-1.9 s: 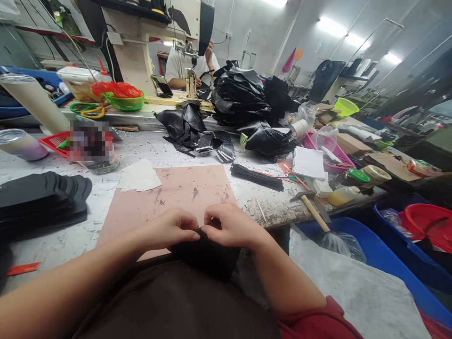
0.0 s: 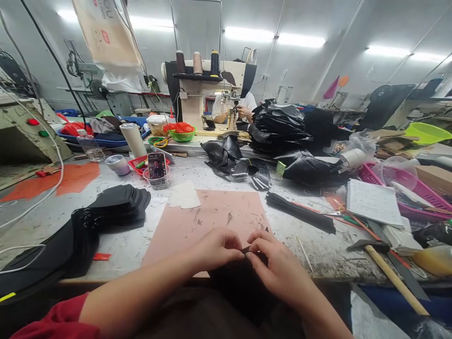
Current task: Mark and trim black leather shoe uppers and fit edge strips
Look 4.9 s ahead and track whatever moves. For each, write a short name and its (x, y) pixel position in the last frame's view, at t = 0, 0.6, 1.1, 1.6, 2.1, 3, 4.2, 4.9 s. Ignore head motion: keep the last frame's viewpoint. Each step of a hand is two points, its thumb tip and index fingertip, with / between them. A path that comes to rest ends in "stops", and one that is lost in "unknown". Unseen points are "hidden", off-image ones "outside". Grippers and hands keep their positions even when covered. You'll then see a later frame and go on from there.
black leather shoe upper with edge strip: (242, 281) (240, 274) (244, 272) (244, 267) (241, 268) (237, 268) (238, 269) (227, 251)
left hand: (244, 257)/(241, 259) (246, 250)/(242, 252) (246, 252)/(246, 255) (245, 242)/(244, 247) (241, 241)/(243, 247) (241, 248)/(241, 249) (241, 247)/(244, 252) (224, 223)/(233, 223)
right hand: (252, 254)/(252, 262) (255, 252)/(254, 254) (255, 252)/(257, 256) (253, 248)/(256, 251) (251, 250)/(255, 254) (249, 248)/(254, 249) (246, 245)/(255, 245) (240, 260)/(235, 256)

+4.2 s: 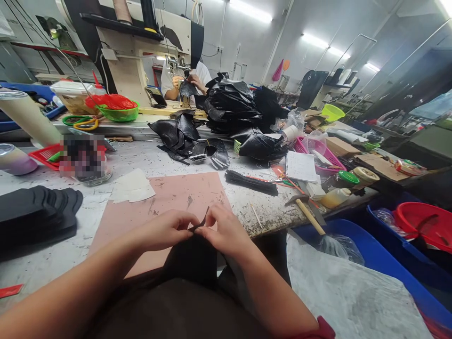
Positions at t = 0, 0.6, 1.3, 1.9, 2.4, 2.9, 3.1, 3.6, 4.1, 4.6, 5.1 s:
black leather shoe upper with edge strip: (192, 256) (178, 243) (172, 102) hidden hidden hidden hidden hidden hidden hidden hidden
black leather shoe upper: hidden hidden hidden outside outside (81, 253) (136, 241) (95, 236) stops
left hand: (194, 234)/(198, 238) (170, 215)/(181, 212) unknown
right hand: (200, 231)/(208, 228) (193, 247)/(188, 245) (167, 112)/(171, 112) (128, 200)/(126, 201) (126, 233)/(118, 238) (176, 221)/(166, 221) (158, 208)/(154, 208) (138, 195)/(138, 193) (141, 196)/(140, 195) (141, 182)/(139, 183) (133, 180)/(128, 177)

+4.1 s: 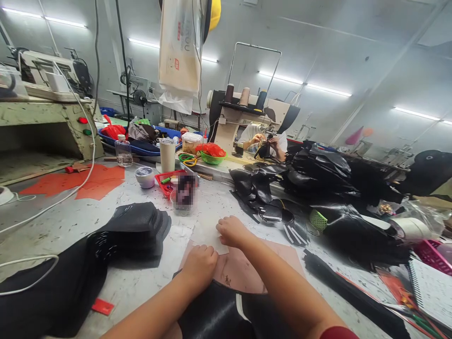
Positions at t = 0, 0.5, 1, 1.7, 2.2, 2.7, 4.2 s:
white reinforcement patch: (207, 231) (207, 231) (213, 228) (256, 220) (248, 249) (299, 261) (193, 281)
white reinforcement patch: hidden hidden hidden hidden (241, 247) (220, 237) (215, 234)
left hand: (210, 258)/(212, 264) (211, 257)/(214, 263) (207, 242)/(204, 228) (208, 232)/(203, 235) (236, 259)/(230, 267) (214, 231)/(208, 233) (192, 301)/(189, 288)
right hand: (222, 237)/(220, 233) (224, 220)/(220, 218) (218, 215)/(214, 210) (267, 228)/(267, 232) (262, 265)/(269, 271) (314, 280)/(315, 273) (205, 303)/(199, 310)

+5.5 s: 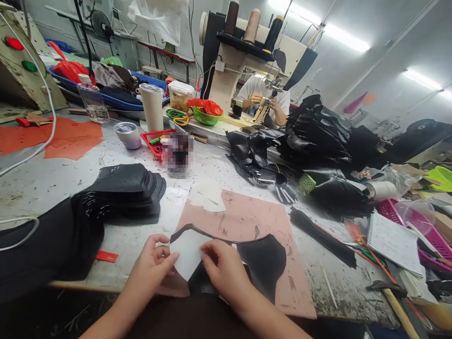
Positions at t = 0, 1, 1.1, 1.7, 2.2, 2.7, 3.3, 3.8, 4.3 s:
white reinforcement patch: (188, 252) (190, 244) (189, 245) (187, 245) (196, 238) stops
white reinforcement patch: (209, 195) (209, 195) (209, 195) (209, 195) (207, 198) (243, 205) (296, 254) (288, 244) (284, 243)
left hand: (181, 250)/(168, 243) (179, 243)/(170, 243) (179, 243)/(173, 244) (175, 253)/(171, 251) (206, 222)/(204, 224) (218, 213)/(218, 213) (291, 253)/(279, 241) (264, 234)/(265, 232) (258, 231)/(262, 227)
right hand: (205, 253)/(199, 251) (205, 250)/(197, 246) (204, 251)/(198, 250) (197, 266)/(194, 260) (216, 201)/(214, 195) (266, 208)/(259, 207) (291, 261)/(283, 256) (296, 252)/(289, 249) (294, 251)/(284, 249)

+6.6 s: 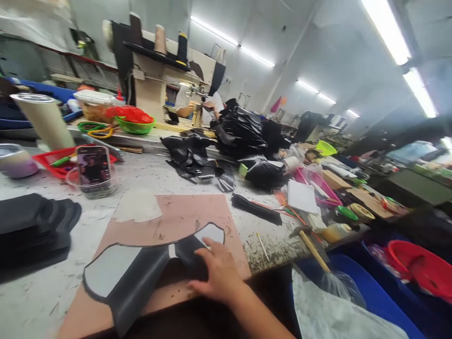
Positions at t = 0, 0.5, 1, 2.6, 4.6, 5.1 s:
black leather shoe upper: (159, 264) (172, 252) (188, 252) (188, 252) (79, 252) (214, 196)
black zipper edge strips: hidden hidden (259, 206) hidden (184, 278) (172, 282)
right hand: (193, 279)/(197, 252) (252, 212)/(249, 209) (251, 209)/(251, 207) unknown

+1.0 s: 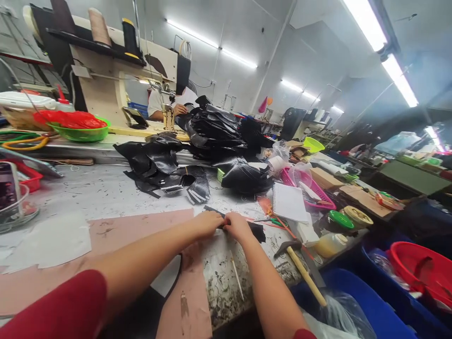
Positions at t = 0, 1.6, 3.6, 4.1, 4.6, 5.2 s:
black leather shoe upper: (131, 306) (131, 306) outside (170, 221) (125, 263) (157, 260)
black zipper edge strips: (237, 224) hidden outside outside stops

